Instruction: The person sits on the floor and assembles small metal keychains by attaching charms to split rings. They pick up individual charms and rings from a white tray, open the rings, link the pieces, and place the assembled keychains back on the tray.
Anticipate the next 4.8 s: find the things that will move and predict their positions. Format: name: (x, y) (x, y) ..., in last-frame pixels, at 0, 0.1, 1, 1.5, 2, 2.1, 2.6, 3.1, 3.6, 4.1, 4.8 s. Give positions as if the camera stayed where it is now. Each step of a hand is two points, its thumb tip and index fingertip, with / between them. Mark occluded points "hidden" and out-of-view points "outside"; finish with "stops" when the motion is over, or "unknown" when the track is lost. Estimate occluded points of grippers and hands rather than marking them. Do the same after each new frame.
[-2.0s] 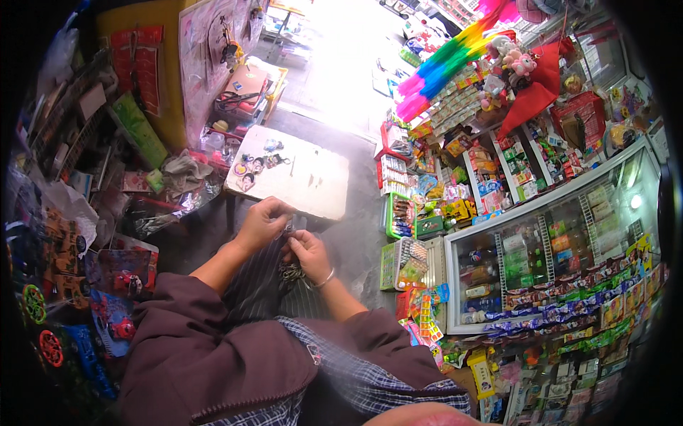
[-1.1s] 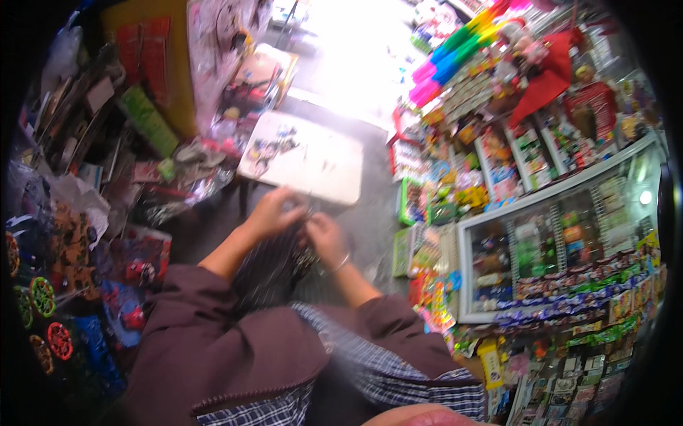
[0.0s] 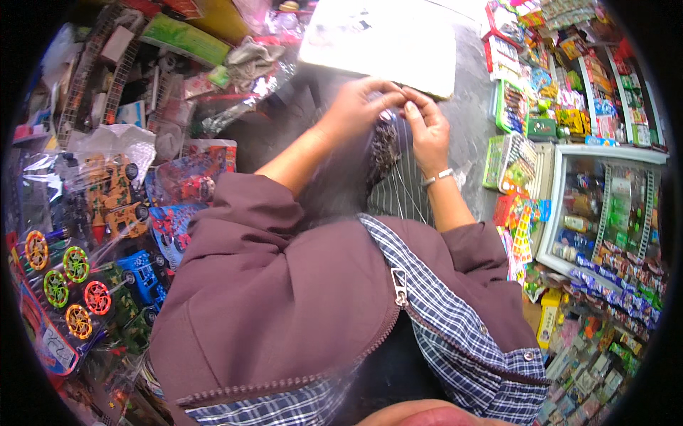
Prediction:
dark charm keychain: hidden hidden hidden (384, 73) (389, 99) hidden hidden hidden hidden hidden hidden
blue charm keychain: hidden hidden hidden hidden hidden hidden hidden hidden (364, 64) (368, 91) (376, 101)
left hand: (398, 99)/(402, 96) (399, 99)/(401, 96) (367, 36)/(363, 28) (389, 76)/(386, 70) (373, 95)/(376, 84) (357, 72)/(355, 62) (359, 23)/(357, 14) (354, 5)/(348, 2) (361, 47)/(365, 57) (374, 81)/(373, 87) (342, 64)/(330, 50)
right hand: (408, 108)/(403, 96) (402, 107)/(398, 94) (394, 107)/(389, 106) (394, 105)/(388, 104) (395, 106)/(390, 105) (393, 109)/(388, 107) (385, 116)/(380, 109) (387, 114)/(381, 110) stops

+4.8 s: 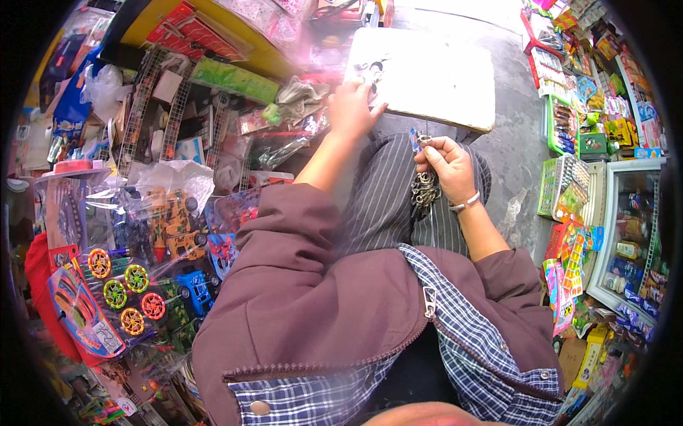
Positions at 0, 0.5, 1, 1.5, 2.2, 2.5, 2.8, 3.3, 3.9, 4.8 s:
pink charm keychain: hidden (376, 67) (423, 124) hidden hidden hidden hidden hidden hidden hidden
left hand: (383, 102)/(370, 88) (385, 86)/(380, 81) (421, 120)/(419, 111) (404, 116)/(403, 107) (421, 119)/(430, 116) (407, 107)/(411, 101) (388, 65)/(383, 59) (391, 66)/(391, 63) (388, 74)/(387, 73) (404, 81)/(398, 78)

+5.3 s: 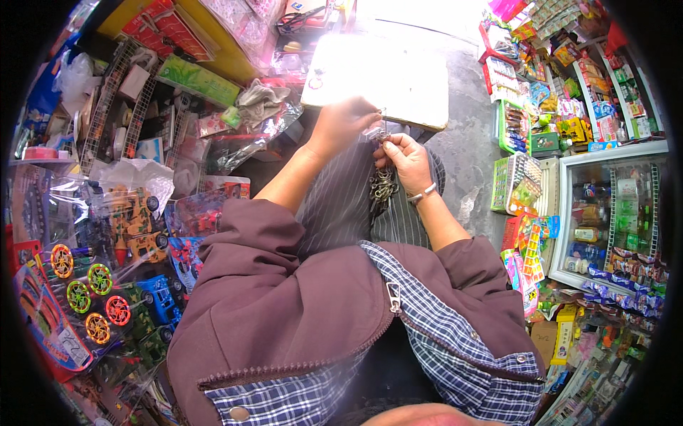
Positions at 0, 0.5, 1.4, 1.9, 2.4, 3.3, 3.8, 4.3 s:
small cartoon charm keychain: (316, 81) hidden hidden (376, 115) (377, 118) (380, 133) hidden hidden
left hand: (375, 116)/(374, 112) (360, 116)/(359, 112) (339, 84)/(337, 83) (373, 110)/(372, 107) (372, 117)/(372, 110) (381, 125)/(380, 120) (372, 115)/(377, 116) (359, 110)/(364, 112)

